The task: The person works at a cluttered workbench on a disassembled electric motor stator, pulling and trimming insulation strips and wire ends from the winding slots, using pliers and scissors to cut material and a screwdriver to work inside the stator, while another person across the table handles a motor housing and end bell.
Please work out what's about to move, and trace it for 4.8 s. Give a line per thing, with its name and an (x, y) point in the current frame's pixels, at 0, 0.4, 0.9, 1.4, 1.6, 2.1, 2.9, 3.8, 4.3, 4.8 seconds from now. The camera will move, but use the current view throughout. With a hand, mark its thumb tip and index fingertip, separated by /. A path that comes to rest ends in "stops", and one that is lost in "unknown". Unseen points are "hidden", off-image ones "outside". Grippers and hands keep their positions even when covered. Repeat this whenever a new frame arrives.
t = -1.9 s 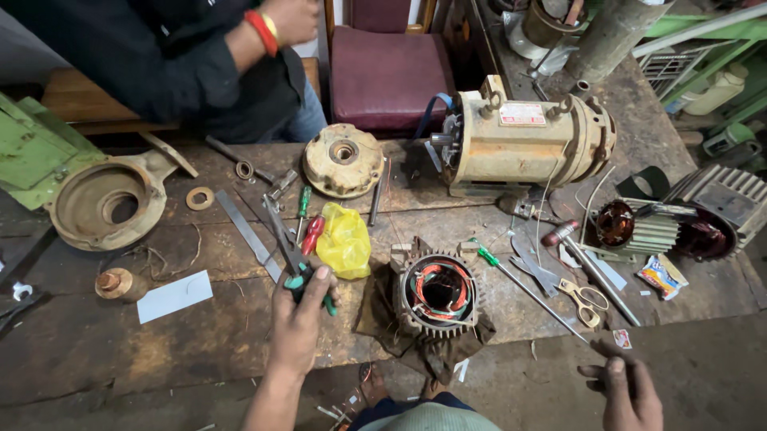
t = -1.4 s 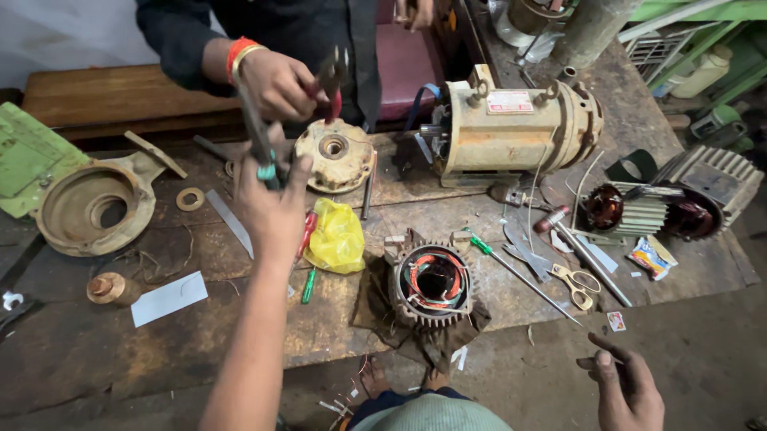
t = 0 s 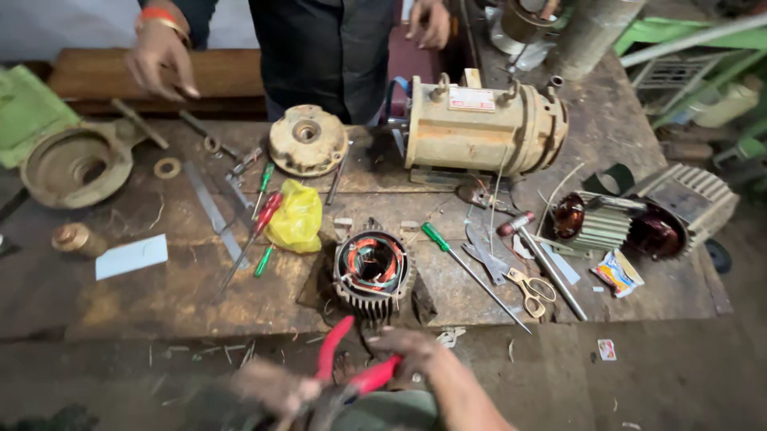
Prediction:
teal-handled long-nose pliers: (267, 299) (347, 363) (341, 360) (345, 339) (346, 329) (352, 323) stops
red-handled pliers: (339, 381) (420, 389) (521, 370) (454, 382) (446, 382) (428, 364) (425, 363) (431, 374) (432, 354) (433, 375)
left hand: (289, 402)/(277, 381) (365, 395)/(359, 373) (343, 383)/(331, 369) (344, 361)/(326, 356) (345, 351)/(327, 344) (351, 339)/(330, 329) stops
right hand: (393, 411)/(396, 374) (431, 413)/(431, 387) (508, 397)/(503, 380) (449, 405)/(457, 391) (440, 402)/(449, 388) (420, 387)/(439, 385) (416, 385)/(440, 387) (417, 378)/(427, 368) (427, 381)/(442, 367) (430, 389)/(430, 396)

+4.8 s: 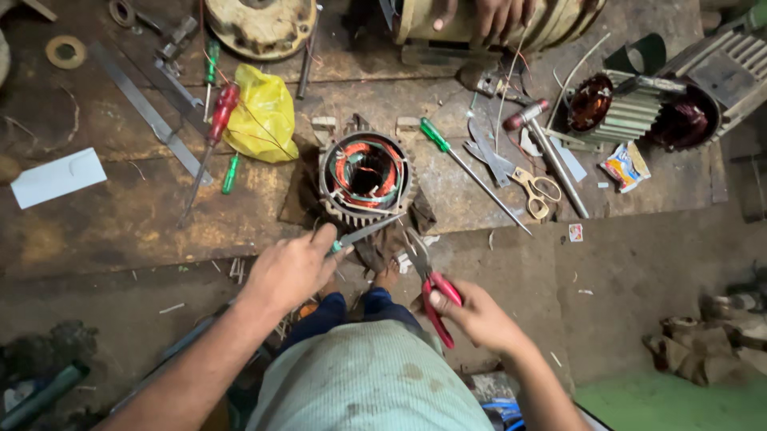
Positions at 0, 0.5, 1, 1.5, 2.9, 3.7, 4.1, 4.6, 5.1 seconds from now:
teal-handled long-nose pliers: (348, 241) (351, 237) (268, 278) (236, 214) (236, 178) stops
red-handled pliers: (431, 283) (432, 279) (490, 249) (498, 162) (500, 147) stops
left hand: (345, 252)/(324, 244) (346, 250)/(326, 239) (278, 284)/(256, 279) (224, 220)/(222, 200) (391, 225)/(388, 208) (392, 216)/(388, 207) (391, 216)/(387, 207) (389, 220)/(383, 210) (385, 224)/(384, 215)
right hand: (429, 295)/(427, 299) (424, 285)/(424, 297) (484, 268)/(500, 265) (493, 184)/(510, 170) (406, 213)/(402, 201) (412, 201)/(406, 197) (409, 203)/(404, 198) (408, 205)/(404, 193) (406, 212)/(403, 206)

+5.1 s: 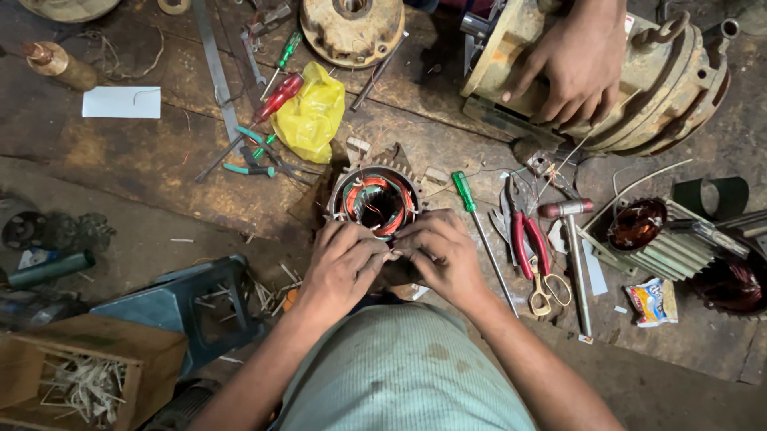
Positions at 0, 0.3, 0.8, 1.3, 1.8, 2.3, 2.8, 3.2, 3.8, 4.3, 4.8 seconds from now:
left hand: (380, 257)/(382, 248) (382, 255)/(384, 246) (378, 261)/(380, 245) (391, 253)/(390, 246) (398, 246)/(396, 235) (377, 254)/(378, 232) (369, 257)/(387, 240) (369, 259)/(395, 243) (371, 257)/(395, 240) (325, 229)/(324, 208) (349, 146)/(359, 134)
right hand: (405, 253)/(404, 247) (409, 257)/(404, 249) (407, 255)/(405, 244) (418, 250)/(414, 238) (420, 244)/(421, 235) (433, 231)/(439, 224) (423, 227)/(428, 222) (418, 206)/(425, 201) (418, 233)/(410, 192) (413, 227)/(413, 191) (421, 262)/(443, 234)

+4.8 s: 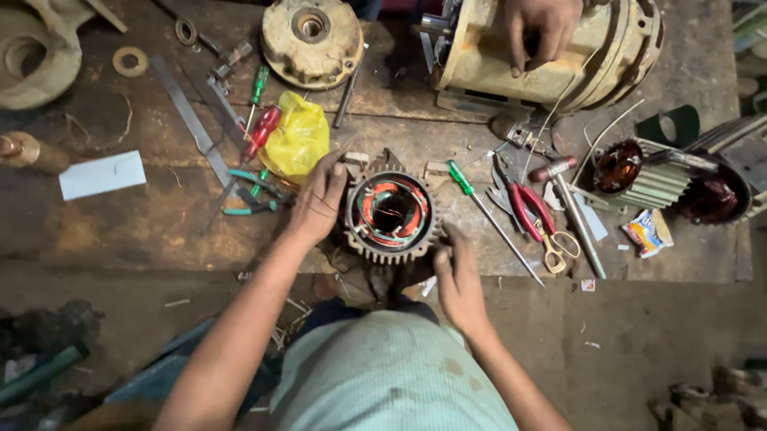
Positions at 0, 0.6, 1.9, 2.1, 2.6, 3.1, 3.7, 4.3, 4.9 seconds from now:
finned stator with orange windings: (391, 213) (391, 225) (399, 210) (393, 209) (391, 210) (392, 212) (386, 210) (375, 210) (398, 212)
left hand: (344, 163)/(347, 149) (339, 215)/(326, 209) (407, 179)/(401, 171) (404, 203)/(403, 183) (398, 215)/(413, 186) (409, 204)/(401, 177) (408, 196)/(386, 172) (388, 189)/(387, 182) (409, 191)/(412, 183)
right hand: (437, 254)/(449, 223) (434, 232)/(449, 201) (443, 190)/(435, 180) (434, 211)/(428, 194) (441, 215)/(434, 199) (423, 195)/(424, 178) (428, 160)/(432, 166) (407, 180)/(414, 175) outside

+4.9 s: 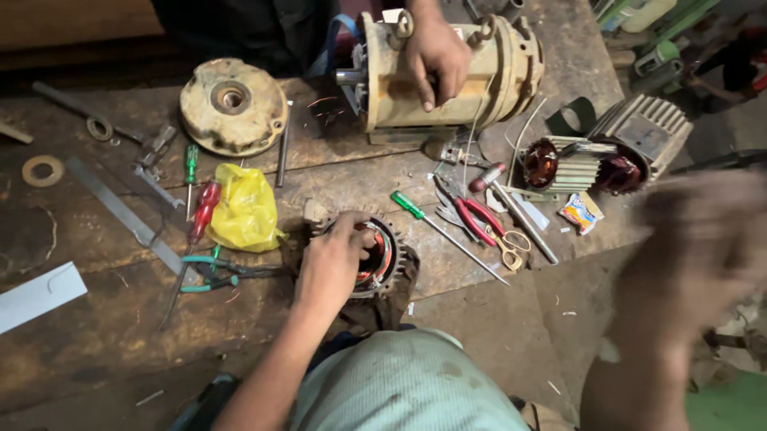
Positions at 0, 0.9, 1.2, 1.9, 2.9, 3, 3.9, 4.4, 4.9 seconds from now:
left hand: (365, 232)/(365, 224) (374, 247)/(363, 246) (380, 251)/(370, 248) (376, 252)/(379, 238) (383, 235)/(362, 222) (382, 237)/(363, 223) (322, 280)/(319, 260) (326, 366)/(327, 347) (341, 292)/(350, 261)
right hand: (698, 212)/(676, 214) (377, 222)/(374, 212) (380, 218)/(385, 211) (379, 222)/(387, 214) (385, 201)/(392, 195) (396, 192)/(402, 188) (386, 293)/(386, 282) (353, 285)/(352, 271) (615, 404)/(630, 392)

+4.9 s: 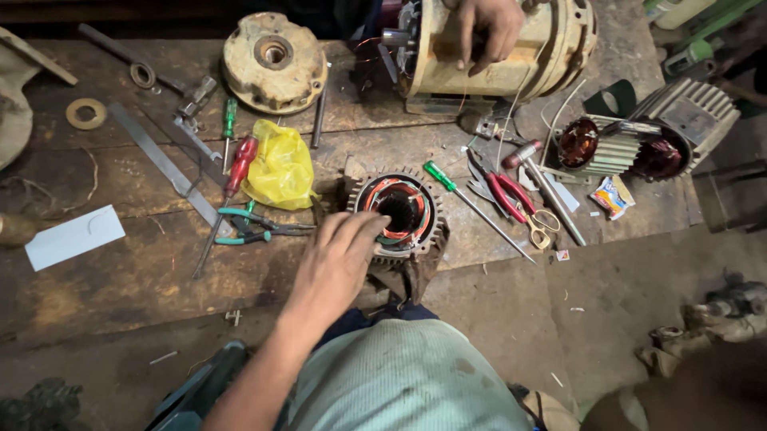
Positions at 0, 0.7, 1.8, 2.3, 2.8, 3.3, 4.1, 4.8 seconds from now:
long white insulation sleeve: (511, 113) (511, 113) (511, 113) (488, 173) (461, 244) (408, 263) (529, 160) (476, 157)
brass-handled scissors: (535, 221) (535, 221) (535, 221) (535, 221) (535, 221) (535, 221) (526, 208) (532, 235)
left hand: (373, 254)/(385, 223) (389, 257)/(406, 240) (353, 280)/(339, 278) (391, 282)/(389, 275) (404, 277)/(401, 272) (421, 277)/(413, 272) (490, 206)/(481, 200) (458, 186)/(448, 182)
right hand: (683, 348)/(705, 334) (456, 226)/(456, 215) (485, 176)/(486, 167) (537, 145)/(521, 138) (484, 251)/(486, 238) (433, 277)/(435, 264) (524, 243)/(525, 214) (519, 250)/(522, 247)

